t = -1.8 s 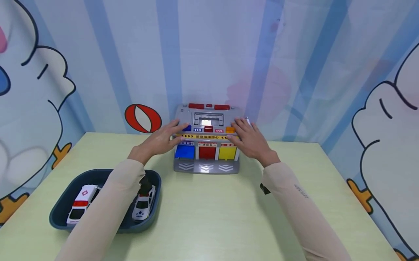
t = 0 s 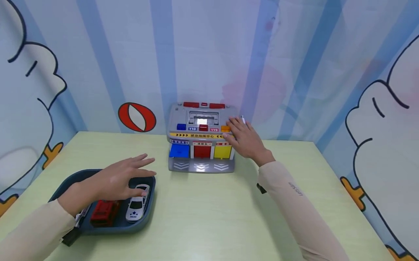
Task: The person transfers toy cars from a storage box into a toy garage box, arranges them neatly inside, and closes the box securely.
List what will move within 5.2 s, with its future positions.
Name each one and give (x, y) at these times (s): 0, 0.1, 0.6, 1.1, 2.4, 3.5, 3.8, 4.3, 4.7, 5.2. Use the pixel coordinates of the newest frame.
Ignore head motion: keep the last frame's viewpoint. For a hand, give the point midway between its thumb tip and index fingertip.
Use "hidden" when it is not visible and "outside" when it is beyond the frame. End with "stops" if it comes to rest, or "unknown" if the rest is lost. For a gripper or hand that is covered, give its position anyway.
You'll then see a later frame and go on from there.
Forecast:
white toy police car: (137, 203) (137, 203) (137, 203) (137, 203) (138, 204) (135, 187) (146, 184) (168, 184) (175, 185) (173, 185)
left hand: (157, 181) (154, 186) (149, 200) (148, 206) (150, 208) (147, 193) (157, 191) (175, 192) (181, 192) (179, 191)

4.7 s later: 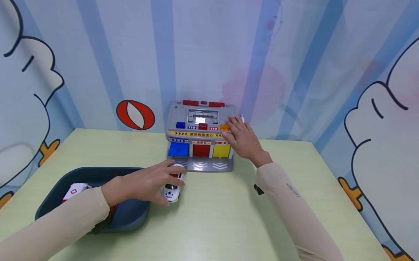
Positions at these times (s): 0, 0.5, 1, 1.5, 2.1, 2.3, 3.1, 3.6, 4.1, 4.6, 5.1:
white toy police car: (174, 184) (171, 184) (174, 180) (176, 177) (178, 175) (178, 174) (179, 170) hidden hidden hidden hidden
left hand: (180, 191) (178, 190) (181, 186) (182, 183) (184, 179) (184, 178) (185, 175) (182, 173) stops

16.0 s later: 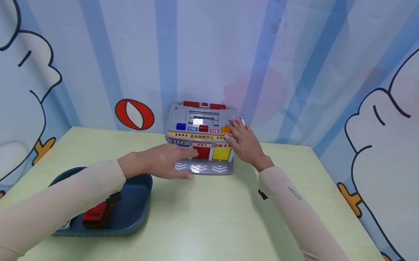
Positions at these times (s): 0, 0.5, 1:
left hand: (197, 164) (194, 135) unknown

